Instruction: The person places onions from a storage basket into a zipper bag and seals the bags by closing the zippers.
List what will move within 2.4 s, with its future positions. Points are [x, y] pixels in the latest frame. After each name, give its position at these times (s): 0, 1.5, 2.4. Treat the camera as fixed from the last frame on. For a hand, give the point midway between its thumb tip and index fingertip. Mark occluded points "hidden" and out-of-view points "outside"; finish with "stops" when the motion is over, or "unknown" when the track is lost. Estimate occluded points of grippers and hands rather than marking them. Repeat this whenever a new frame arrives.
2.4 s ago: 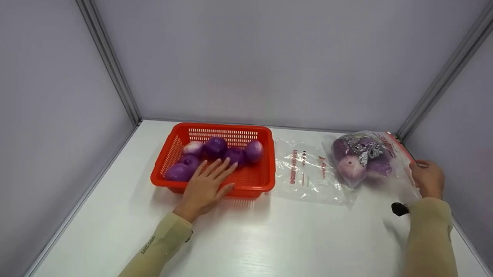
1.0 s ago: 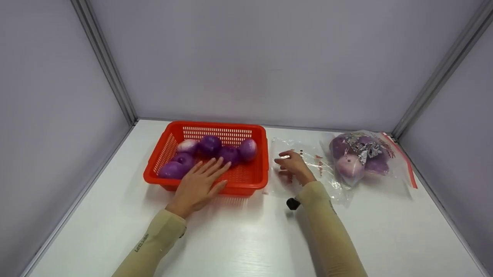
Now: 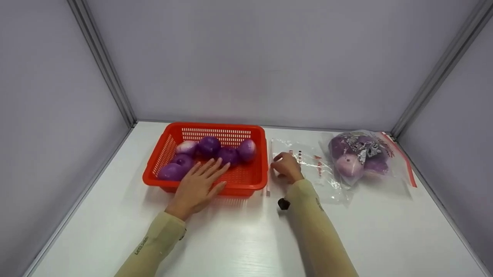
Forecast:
clear zipper bag with pale pink zipper: [308, 170] [310, 170] [298, 165]
right hand: [275, 163] [277, 161] [282, 146]

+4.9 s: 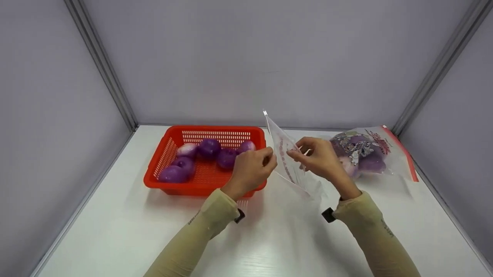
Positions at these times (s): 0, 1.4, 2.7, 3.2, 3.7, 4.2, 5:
oval purple onion with pale patch: [171, 175] [171, 175] [174, 173] [177, 172] [182, 168] [203, 156] [229, 150]
left hand: [274, 160] [253, 157] [184, 170] [185, 172] [189, 167] [207, 155] [233, 148]

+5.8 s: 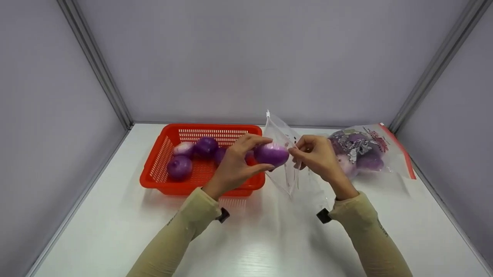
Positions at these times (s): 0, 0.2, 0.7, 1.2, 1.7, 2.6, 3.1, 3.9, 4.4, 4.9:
oval purple onion with pale patch: [271, 155] [271, 156] [274, 163] [277, 162] [278, 162] [282, 161] [281, 161] [282, 162] [279, 164] [276, 166]
round purple onion: [180, 167] [180, 167] [180, 167] [180, 167] [182, 168] [184, 169] [186, 168] [199, 154] [218, 149] [255, 149]
left hand: [273, 153] [274, 155] [275, 161] [266, 162] [216, 141] [194, 167] [193, 166] [206, 151] [223, 146] [260, 149]

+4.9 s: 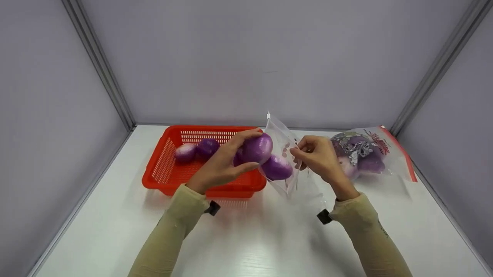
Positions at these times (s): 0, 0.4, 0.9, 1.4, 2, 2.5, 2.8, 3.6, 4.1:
oval purple onion with pale patch: [277, 167] [279, 171] [281, 173] [283, 175] [283, 177] [286, 175] [291, 176] [297, 177] [299, 177]
round purple onion: [257, 148] [268, 147] [271, 148] [273, 152] [276, 152] [279, 151] [285, 152] [291, 156] [293, 156]
left hand: [261, 150] [272, 149] [274, 150] [278, 154] [276, 157] [269, 153] [249, 139] [213, 131] [214, 143]
right hand: [293, 151] [292, 151] [292, 150] [292, 148] [296, 145] [297, 145] [300, 144] [304, 144] [306, 143]

